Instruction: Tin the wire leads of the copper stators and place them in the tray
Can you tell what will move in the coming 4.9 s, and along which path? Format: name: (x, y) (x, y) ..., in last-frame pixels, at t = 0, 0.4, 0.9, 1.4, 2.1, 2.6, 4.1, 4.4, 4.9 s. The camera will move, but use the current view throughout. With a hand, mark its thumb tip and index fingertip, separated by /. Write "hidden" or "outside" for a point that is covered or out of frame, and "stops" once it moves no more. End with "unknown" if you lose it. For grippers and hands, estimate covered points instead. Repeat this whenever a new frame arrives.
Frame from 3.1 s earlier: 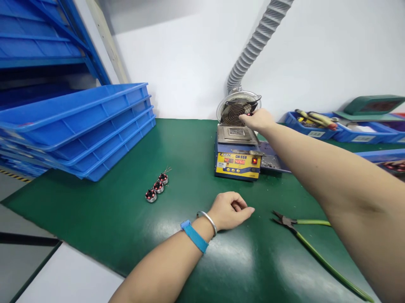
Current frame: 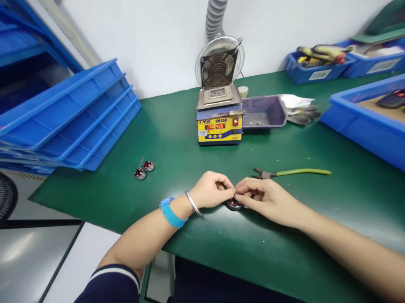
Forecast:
left hand: (234, 193)/(232, 193) (233, 186)/(232, 186) (234, 188)/(232, 187) (235, 193)/(235, 188) (235, 188)/(236, 187) (239, 189)/(236, 189) (247, 188)/(237, 192) (245, 191)/(237, 193) (244, 196)/(239, 196)
right hand: (233, 195)/(233, 199) (233, 190)/(236, 184) (242, 188)/(231, 179) (242, 192)/(238, 190) (247, 185)/(242, 183) (237, 186)/(239, 188) (248, 193)/(238, 189) (248, 192)/(238, 191) (246, 191)/(244, 197)

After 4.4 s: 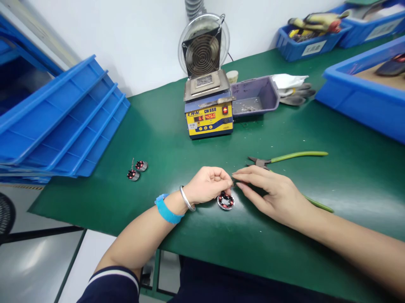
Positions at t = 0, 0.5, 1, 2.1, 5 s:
copper-wound stator: (225, 201) (226, 204) (228, 207) (236, 213) hidden
left hand: (238, 182)/(230, 185) (237, 187)/(232, 188) (240, 190)/(231, 191) (247, 194)/(232, 195) (216, 159)/(211, 161)
right hand: (240, 183)/(231, 183) (238, 183)/(237, 188) (242, 190)/(237, 191) (245, 194)/(242, 194) unknown

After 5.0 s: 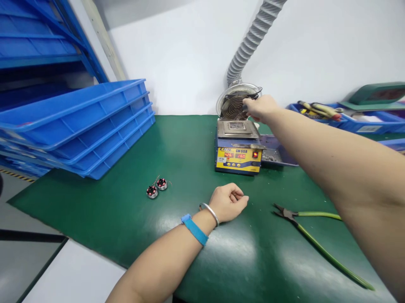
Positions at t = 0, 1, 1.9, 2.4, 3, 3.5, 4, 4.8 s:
copper-wound stator: hidden (248, 113) (372, 111) outside outside outside outside hidden
copper-wound stator: (161, 183) (161, 183) (161, 183) (184, 190) (218, 199) (248, 220) (258, 232) (258, 238)
left hand: (247, 198)/(242, 199) (248, 198)/(242, 199) (224, 195)/(216, 182) unknown

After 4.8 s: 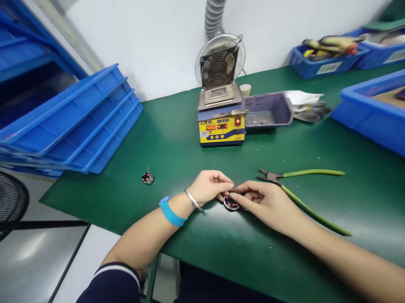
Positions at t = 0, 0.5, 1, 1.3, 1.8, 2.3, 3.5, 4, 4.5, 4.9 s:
right hand: (228, 194)/(231, 196) (236, 187)/(234, 176) (236, 188)/(230, 176) (239, 190)/(233, 178) (236, 188)/(235, 180) (235, 189)/(234, 180) (232, 189)/(239, 189) (243, 181)/(242, 185) (237, 182)/(239, 186) (238, 182)/(239, 186)

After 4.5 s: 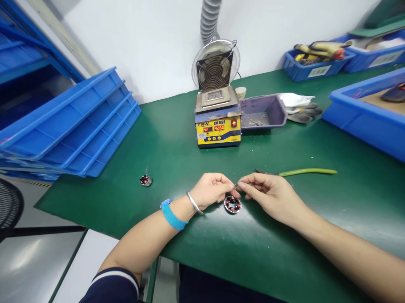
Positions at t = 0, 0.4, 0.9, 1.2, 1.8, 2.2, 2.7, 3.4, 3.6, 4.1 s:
copper-wound stator: (232, 204) (232, 204) (232, 204) (232, 204) (231, 204) (231, 204) (231, 205) (232, 212) stops
left hand: (236, 184)/(232, 187) (238, 185)/(232, 187) (241, 185)/(233, 188) (240, 187)/(234, 190) (241, 184)/(233, 188) (244, 184)/(233, 189) (242, 186)/(232, 189) (248, 198)/(236, 196) stops
right hand: (234, 182)/(236, 187) (235, 183)/(237, 187) (238, 186)/(243, 194) (242, 184)/(236, 181) (243, 185)/(236, 187) (243, 187)/(236, 188) (245, 189)/(239, 191) (237, 191)/(243, 204) (247, 194)/(241, 197) (242, 195)/(240, 198)

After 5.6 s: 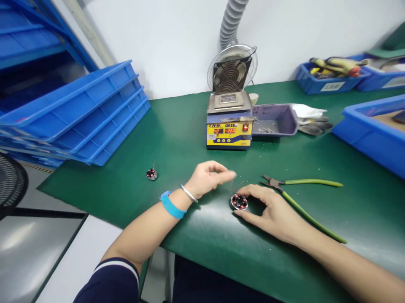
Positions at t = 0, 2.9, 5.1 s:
copper-wound stator: (152, 174) (152, 174) (234, 198)
left hand: (236, 173)/(226, 174) (235, 182)/(231, 174) (254, 205)/(235, 197)

